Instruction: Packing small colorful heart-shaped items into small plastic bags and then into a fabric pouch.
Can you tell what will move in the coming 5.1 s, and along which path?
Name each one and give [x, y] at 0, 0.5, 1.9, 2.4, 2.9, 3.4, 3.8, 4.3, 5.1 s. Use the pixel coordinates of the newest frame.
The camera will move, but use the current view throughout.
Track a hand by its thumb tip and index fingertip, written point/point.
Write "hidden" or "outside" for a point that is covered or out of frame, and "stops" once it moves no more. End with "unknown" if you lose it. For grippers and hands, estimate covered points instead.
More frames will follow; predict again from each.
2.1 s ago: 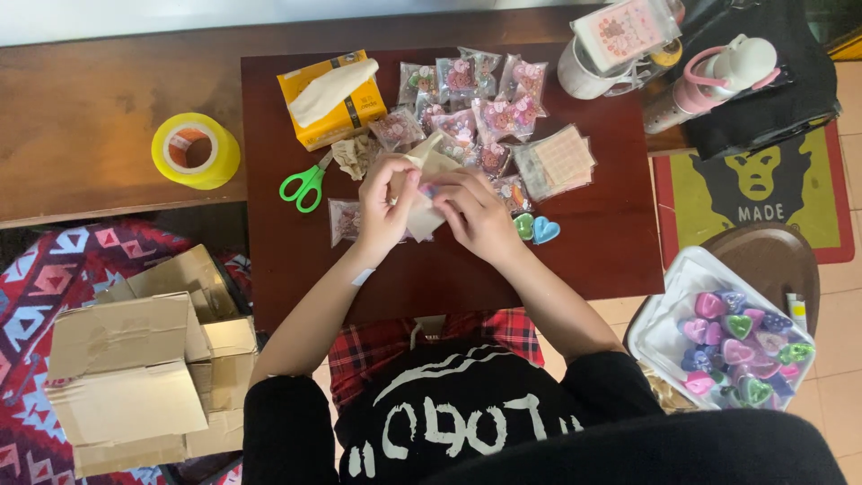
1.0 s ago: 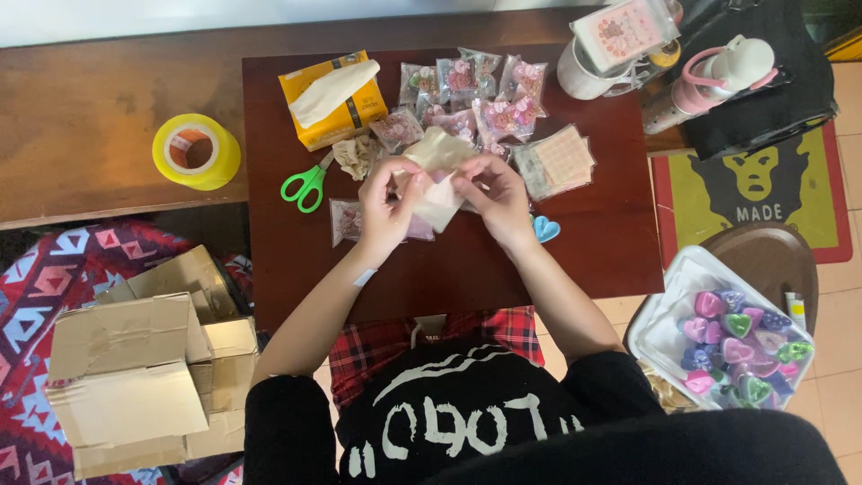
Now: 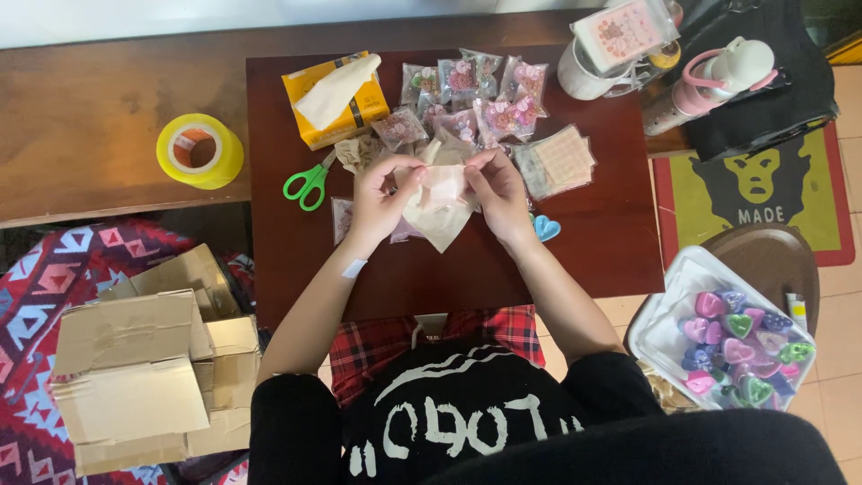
cream tissue sheet: [438, 216] [437, 223] [336, 112] [393, 144] [427, 180] [432, 195] [423, 190] [424, 202] [422, 211]
small pink plastic bag: [444, 185] [449, 192] [420, 143] [460, 139] hidden hidden hidden hidden hidden
green heart-shaped item: [527, 225] [527, 225] [527, 225] [527, 225] [533, 226] [477, 194] [449, 175] [440, 181] [431, 190]
left hand: [422, 173]/[421, 166] [425, 182]/[428, 178] [309, 129]/[290, 114] [358, 143]/[354, 129] [385, 167]/[387, 150] [409, 171]/[394, 130] [385, 162]/[379, 116] [427, 190]/[391, 121] [417, 184]/[418, 143]
right hand: [469, 169]/[470, 166] [472, 177]/[470, 178] [420, 171]/[423, 158] [557, 139]/[566, 123] [526, 228]/[543, 195] [464, 213]/[465, 181] [439, 192]/[460, 155] [431, 201]/[453, 165] [428, 210]/[442, 156]

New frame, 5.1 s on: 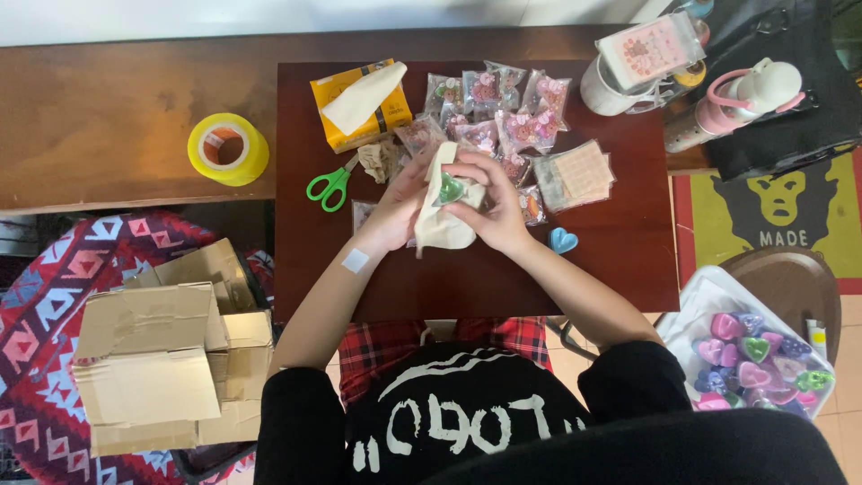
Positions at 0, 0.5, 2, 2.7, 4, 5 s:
cream tissue sheet: [439, 213] [436, 213] [439, 197] [416, 191] hidden [443, 194]
green heart-shaped item: [451, 190] [453, 186] [455, 172] [476, 233] [494, 238] [494, 238]
small pink plastic bag: [583, 174] [583, 174] [583, 174] [583, 174] [613, 163] [506, 129]
stack of empty patterned plastic bags: [572, 179] [572, 179] [572, 179] [572, 179] [607, 178] [603, 170]
left hand: [436, 186]/[439, 147] [438, 188]/[447, 167] [431, 186]/[425, 178] [393, 174]/[406, 174] [602, 137]/[598, 134] [462, 147]/[455, 147]
right hand: [445, 211]/[462, 159] [449, 205]/[451, 163] [455, 193]/[468, 151] [482, 256]/[468, 224] [610, 141]/[612, 125] [594, 189]/[590, 170]

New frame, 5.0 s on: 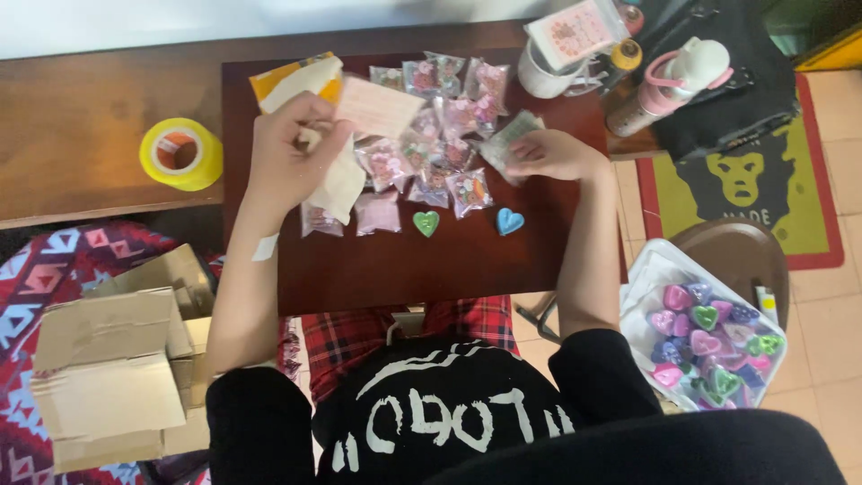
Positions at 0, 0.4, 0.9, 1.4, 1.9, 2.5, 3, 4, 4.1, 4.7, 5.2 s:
cream tissue sheet: [337, 179] [332, 187] [341, 208] [320, 183] [316, 184] [334, 203] [336, 216] [329, 223] [332, 222] [342, 222] [352, 213]
green heart-shaped item: [426, 222] [426, 222] [426, 222] [426, 222] [410, 225] [395, 157] [404, 171] [399, 185] [398, 185] [393, 180] [389, 170]
small pink plastic bag: [377, 108] [350, 121] [370, 159] [324, 129] [315, 131] [351, 147] [365, 173] [361, 185] [361, 186] [361, 182] [369, 176]
stack of empty patterned plastic bags: [512, 150] [477, 151] stops
left hand: [352, 131]/[343, 131] [339, 136]/[335, 124] [360, 171]/[353, 140] [326, 146]/[322, 133] [316, 148]/[314, 137] [343, 164]/[334, 166] [355, 189]/[352, 180] [350, 195]/[355, 183] [357, 197]/[359, 182] [367, 199]/[365, 169] [364, 182]/[361, 161]
right hand: [514, 171]/[512, 152] [473, 141]/[464, 121] [388, 171]/[390, 163] [382, 207]/[393, 153] [409, 242]/[398, 211] [394, 175]/[395, 139] [409, 177]/[385, 146] [395, 205]/[385, 174] [391, 207]/[384, 175] [393, 193]/[384, 172] [396, 174]/[384, 162]

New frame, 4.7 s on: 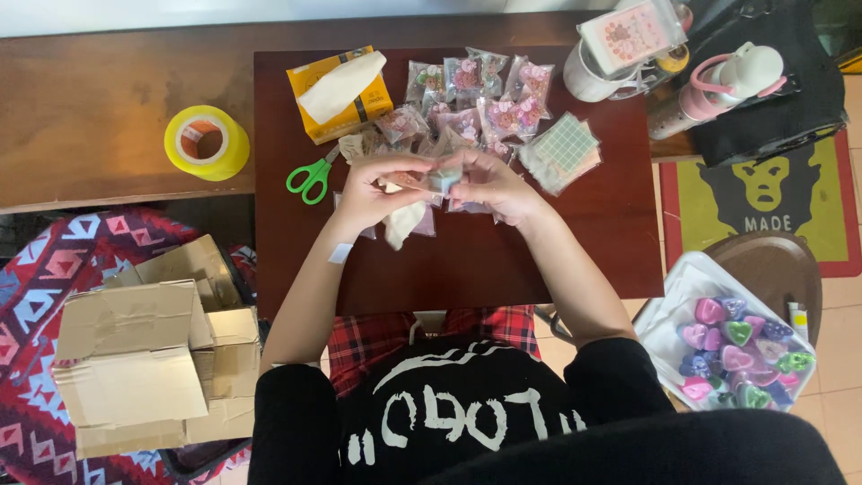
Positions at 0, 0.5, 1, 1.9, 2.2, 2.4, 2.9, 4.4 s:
green heart-shaped item: [446, 178] [443, 168] [440, 165] [441, 160] hidden hidden hidden hidden
small pink plastic bag: [423, 181] [429, 175] [430, 172] [434, 161] [443, 165] [442, 174] [432, 174] [441, 175]
left hand: [426, 197]/[428, 167] [421, 180]/[419, 158] [427, 184]/[422, 161] [415, 164]/[422, 159] [423, 170]/[423, 146] [421, 172]/[420, 164] [413, 160]/[410, 158] [417, 166]/[420, 164]
right hand: [453, 192]/[443, 170] [458, 174]/[444, 160] [456, 175]/[451, 164] [460, 165]/[461, 156] [461, 166]/[463, 161] [460, 164]/[462, 161] [456, 169]/[451, 160] [468, 155]/[463, 157]

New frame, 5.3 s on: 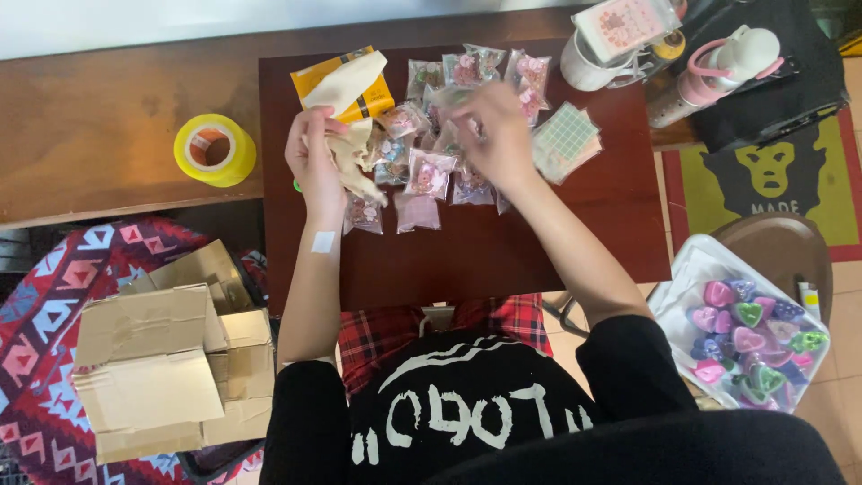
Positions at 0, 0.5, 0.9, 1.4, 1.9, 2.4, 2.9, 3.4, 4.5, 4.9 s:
cream tissue sheet: [353, 162] [378, 168] [388, 176] [399, 179] [430, 175] [442, 185] [440, 199] [426, 182] stops
small pink plastic bag: [455, 110] [440, 120] hidden hidden hidden hidden hidden hidden hidden hidden
blue heart-shaped item: [555, 215] [555, 215] [555, 215] [530, 213] [471, 200] [462, 181] [451, 202] [453, 205] [457, 227] [457, 227]
left hand: [318, 114]/[332, 111] [358, 125]/[368, 130] [398, 138]/[386, 145] [409, 139]/[401, 143] [414, 177]/[412, 136] [413, 172]/[434, 146] [426, 186]/[439, 176] [414, 178]/[411, 151] [410, 150]/[423, 152] [548, 136]/[549, 94]
right hand: [458, 113]/[464, 109] [462, 163]/[463, 151] [567, 186]/[562, 161] [525, 228]/[528, 187] [464, 222]/[473, 182] [459, 202]/[475, 166] [447, 227]/[458, 187] [450, 227]/[456, 188] [590, 115]/[595, 107] [574, 110]/[575, 100]

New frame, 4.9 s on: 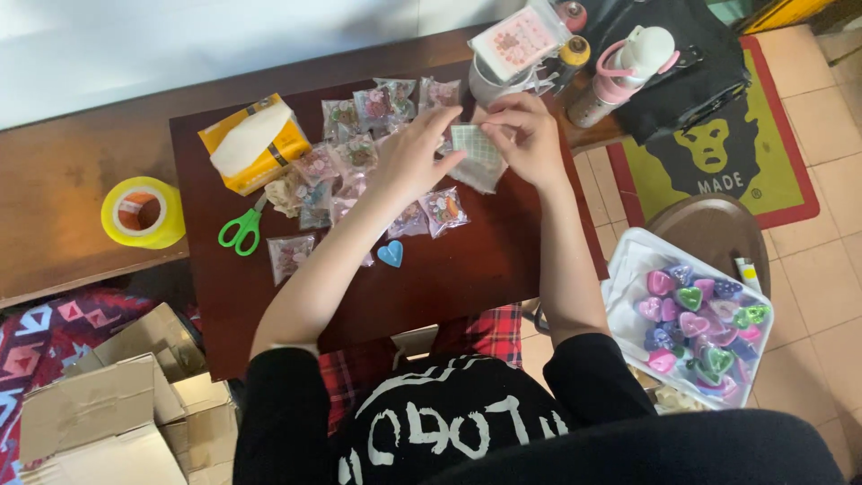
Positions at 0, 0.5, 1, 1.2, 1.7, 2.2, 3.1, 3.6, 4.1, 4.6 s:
cream tissue sheet: [345, 212] [349, 209] [353, 206] [320, 222] [319, 223] [319, 223] [315, 227] [321, 218] [322, 226] [281, 216]
blue heart-shaped item: [391, 253] [391, 253] [391, 253] [391, 253] [391, 253] [391, 253] [387, 256] [380, 211] [392, 208] [327, 197]
green grid-pattern plastic bag: [475, 148] [477, 149] [401, 163] [349, 173] [310, 168] [309, 168] [313, 184] [342, 190] [345, 204] [263, 173]
stack of empty patterned plastic bags: [478, 159] [482, 157] [477, 149] [476, 160] [491, 144] [479, 156] stops
left hand: [465, 153]/[459, 113] [465, 148]/[459, 143] [385, 170]/[374, 170] [346, 183]/[333, 186] [313, 174]/[314, 163] [313, 174]/[315, 164] [318, 184]/[316, 180] [346, 198]/[331, 199] [354, 214]/[343, 202] [285, 181]/[280, 176]
right hand: [485, 126]/[483, 116] [475, 147]/[478, 130] [473, 154]/[479, 140] [469, 157]/[470, 149] [435, 153]/[431, 144] [471, 165]/[473, 149] [401, 279]/[384, 245] [387, 231]/[384, 177] [401, 228]/[391, 196] [343, 219]/[317, 156]

